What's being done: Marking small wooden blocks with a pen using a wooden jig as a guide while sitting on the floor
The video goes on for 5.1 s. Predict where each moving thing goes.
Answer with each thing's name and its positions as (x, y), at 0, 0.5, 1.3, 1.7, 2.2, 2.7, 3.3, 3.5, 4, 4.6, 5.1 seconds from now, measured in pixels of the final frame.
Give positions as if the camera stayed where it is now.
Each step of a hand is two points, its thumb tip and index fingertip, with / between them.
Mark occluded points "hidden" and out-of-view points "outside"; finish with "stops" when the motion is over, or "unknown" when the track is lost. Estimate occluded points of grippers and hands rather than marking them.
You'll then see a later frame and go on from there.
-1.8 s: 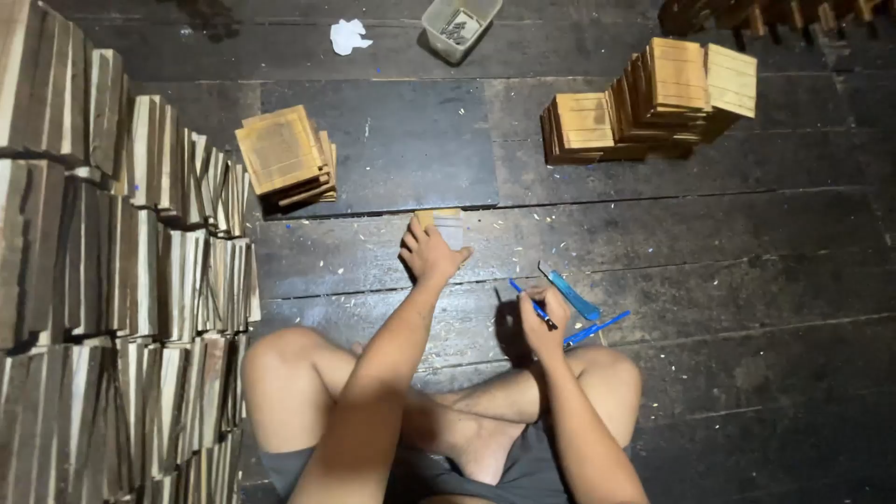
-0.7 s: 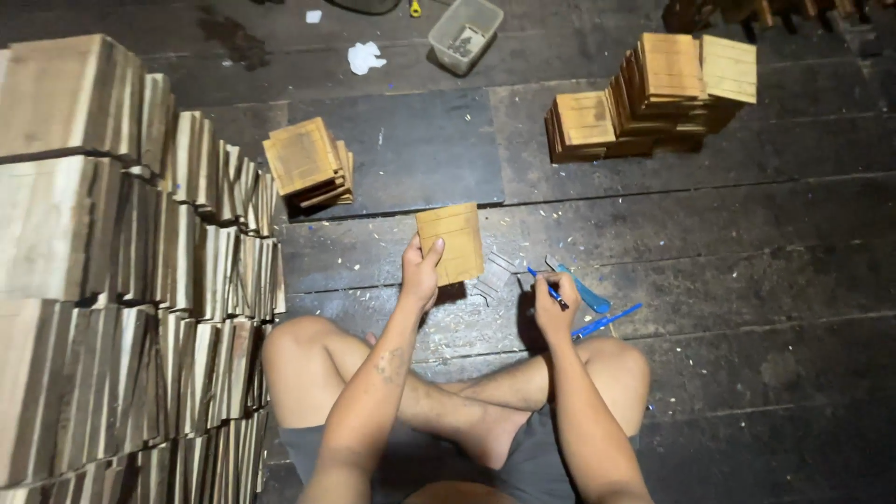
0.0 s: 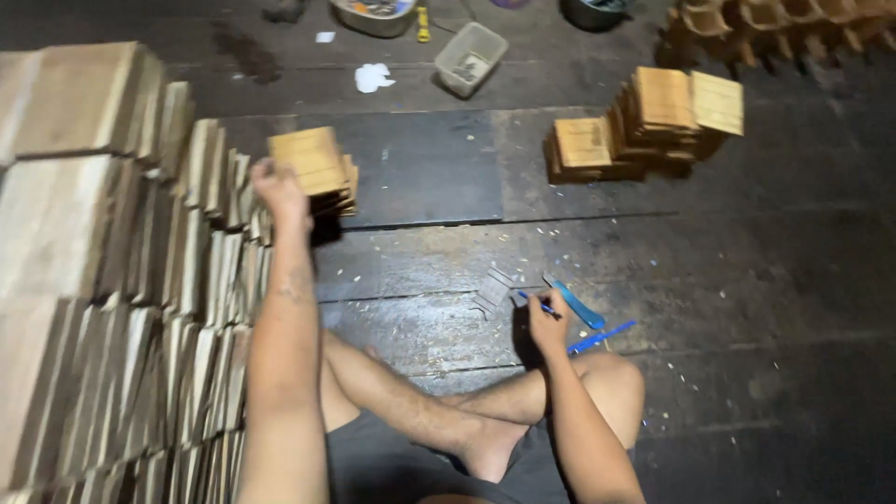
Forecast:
square wooden tile with dark stain: (584, 141) (584, 141) (582, 146) (514, 199) (452, 261) (440, 250) stops
flat gray marking template: (493, 293) (493, 293) (493, 293) (504, 299) (513, 293) (506, 292) (450, 254) stops
blue pen with black end: (540, 305) (560, 300) (594, 291) (594, 291) (594, 291) hidden hidden hidden hidden (467, 234) (481, 216)
left hand: (288, 162)/(271, 158) (338, 159)/(315, 152) (571, 183)/(579, 127) (516, 242)/(509, 185) (459, 296)/(447, 246) (443, 279)/(432, 253) (438, 285)/(426, 254) (438, 285)/(430, 260) (448, 286)/(444, 258) (453, 277)/(448, 255) (456, 273)/(451, 257)
right hand: (533, 295)/(536, 296) (547, 292)/(541, 286) (479, 306)/(506, 275) (487, 321)/(514, 278) (499, 316)/(528, 277) (494, 316)/(522, 274) (445, 282)/(454, 235) (444, 280)/(451, 242) (445, 277)/(452, 244) (463, 256)/(471, 246) (475, 234)/(484, 238)

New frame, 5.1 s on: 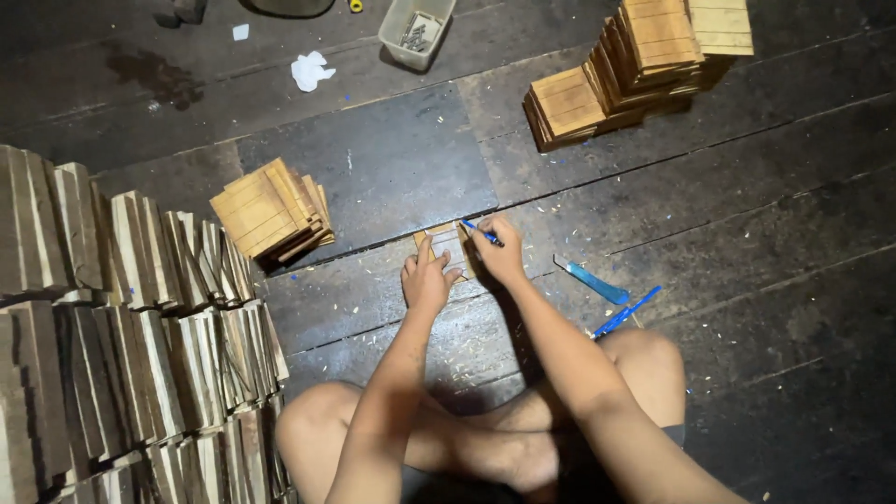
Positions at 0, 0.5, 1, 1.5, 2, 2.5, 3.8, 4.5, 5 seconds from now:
blue pen with black end: (482, 232) (480, 241) (493, 244) (507, 286) (498, 252) (496, 232) (413, 256) (389, 211) (393, 231)
left hand: (460, 274)/(449, 256) (458, 272)/(449, 255) (459, 274)/(450, 257) (459, 275)/(449, 258) (459, 275)/(450, 258) (461, 275)/(451, 258) (496, 275)/(489, 273) (485, 272)/(484, 261) (494, 284)/(491, 264)
right hand: (472, 231)/(483, 234) (471, 240)/(483, 244) (476, 243)/(487, 248) (487, 290)/(500, 293) (476, 259)/(487, 265) (470, 237)/(481, 242) (431, 263)/(436, 253) (414, 217)/(415, 211) (419, 239)/(420, 236)

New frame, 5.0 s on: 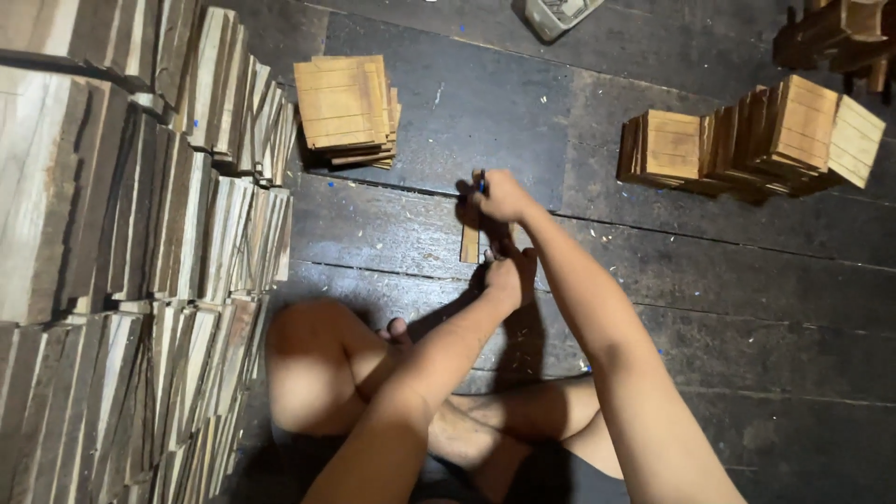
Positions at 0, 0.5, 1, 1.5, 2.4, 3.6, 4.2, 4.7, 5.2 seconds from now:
blue pen with black end: (482, 185) (485, 214) (497, 186) (519, 289) (496, 286) (509, 289) stops
left hand: (521, 275)/(525, 255) (524, 288)/(520, 272) (524, 277)/(521, 273) (495, 238)/(466, 207) (492, 242)/(476, 211) (494, 240)/(486, 201) stops
right hand: (472, 200)/(474, 197) (477, 226)/(480, 221) (484, 193)/(491, 189) (511, 283)/(523, 292) (497, 270)/(505, 259) (502, 282)/(506, 282) (494, 273)/(502, 284) stops

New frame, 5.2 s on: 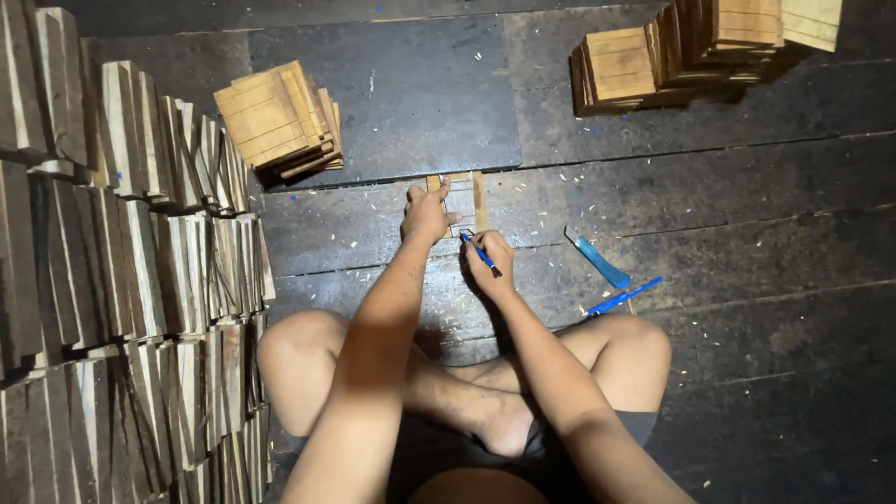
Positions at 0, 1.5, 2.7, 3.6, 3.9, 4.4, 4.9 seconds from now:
blue pen with black end: (482, 255) (472, 172) (473, 154) (473, 140) (446, 144) (469, 153) (440, 138)
right hand: (470, 241)/(480, 253) (457, 175)/(461, 172) (465, 166)/(469, 163) (459, 156)/(464, 153) (452, 165)/(448, 160) (450, 161)/(459, 161) (450, 158)/(444, 152)

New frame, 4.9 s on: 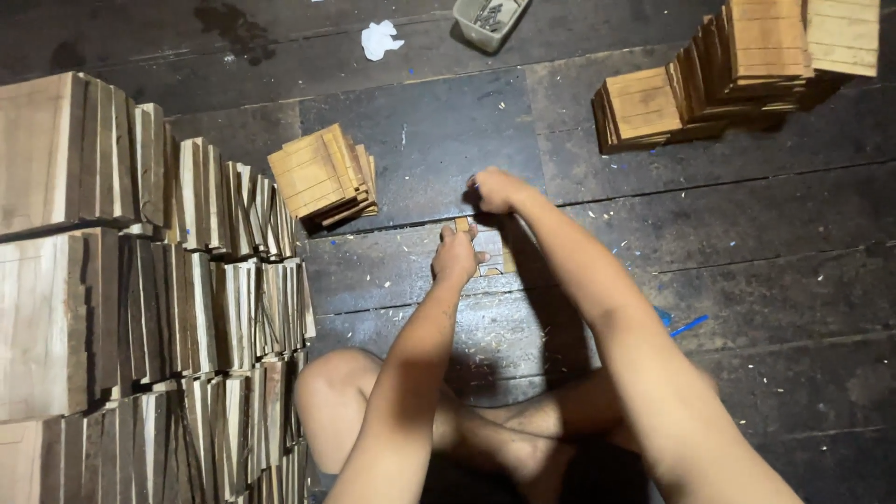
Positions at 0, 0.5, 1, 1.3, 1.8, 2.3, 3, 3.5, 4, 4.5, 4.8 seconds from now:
square wooden tile with dark stain: (484, 245) (487, 243) (485, 243) (486, 247) (495, 239) (493, 231) (485, 251) (515, 272) (520, 289) (472, 258) (335, 136)
flat gray marking template: (487, 248) (488, 246) (489, 247) (490, 251) (496, 248) (554, 288) stops
blue pen with black end: (473, 186) (497, 185) (505, 185) (463, 203) (581, 325) (601, 305) (592, 309) (600, 306) (576, 312) (554, 332) (548, 330)
left hand: (488, 256)/(476, 231) (488, 254)/(478, 229) (488, 254)/(477, 230) (489, 257)/(479, 238) (497, 258)/(485, 231) (516, 248)/(477, 224) (488, 269)/(481, 257) (521, 288)/(501, 265) (535, 314)/(497, 278) (511, 289)/(464, 253) (382, 158)/(310, 140)
right hand: (483, 205)/(478, 199) (482, 204)/(490, 199) (491, 200)/(500, 196) (480, 217)/(472, 209) (554, 317)/(558, 321) (584, 297)/(578, 304) (578, 299)/(571, 295) (579, 301)/(577, 292) (545, 329)/(550, 310) (529, 352)/(532, 340) (530, 343)/(532, 331)

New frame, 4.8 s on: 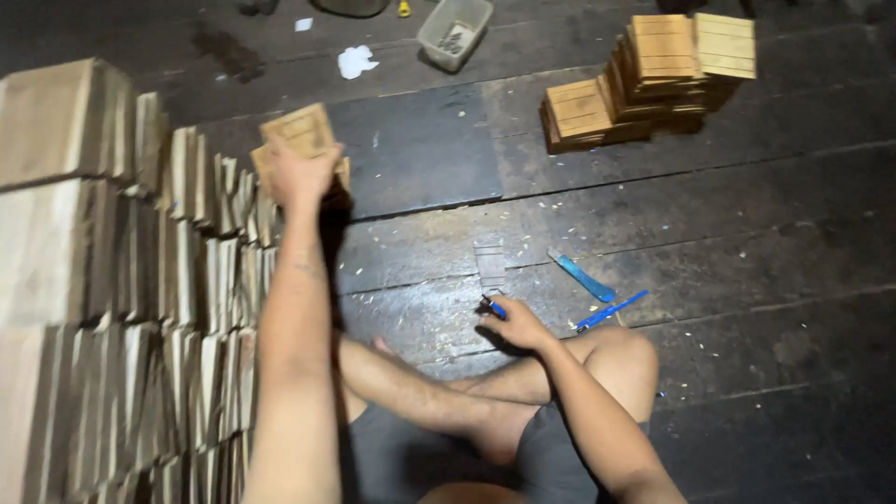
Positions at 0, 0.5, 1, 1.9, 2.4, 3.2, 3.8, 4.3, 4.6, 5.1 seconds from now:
square wooden tile with dark stain: (300, 137) (286, 157) (293, 153) stops
square wooden tile: (580, 108) (580, 108) (580, 108) (580, 99) (576, 100) (454, 232) (444, 233) stops
flat gray marking template: (490, 269) (490, 269) (490, 269) (491, 262) (483, 261) (396, 217) (421, 231) (454, 234) stops
blue pen with black end: (494, 308) (516, 267) (494, 277) (611, 121) (594, 113) (474, 247) (468, 244) (474, 252) (483, 253) (493, 220)
left hand: (337, 149)/(273, 134) (326, 163)/(268, 137) (332, 160)/(273, 140) (497, 295)/(498, 259) (493, 288)/(486, 268) (412, 243)/(384, 222) (438, 257)/(416, 232) (460, 255)/(457, 234) (462, 256)/(458, 236) (457, 248)/(459, 235)
right hand: (478, 320)/(480, 309) (500, 277)/(509, 260) (481, 301)/(497, 267) (612, 105)/(610, 119) (555, 124)/(600, 118) (445, 268)/(480, 248) (451, 264)/(467, 241) (467, 261)/(474, 252) (471, 253)/(479, 251) (479, 216)/(485, 216)

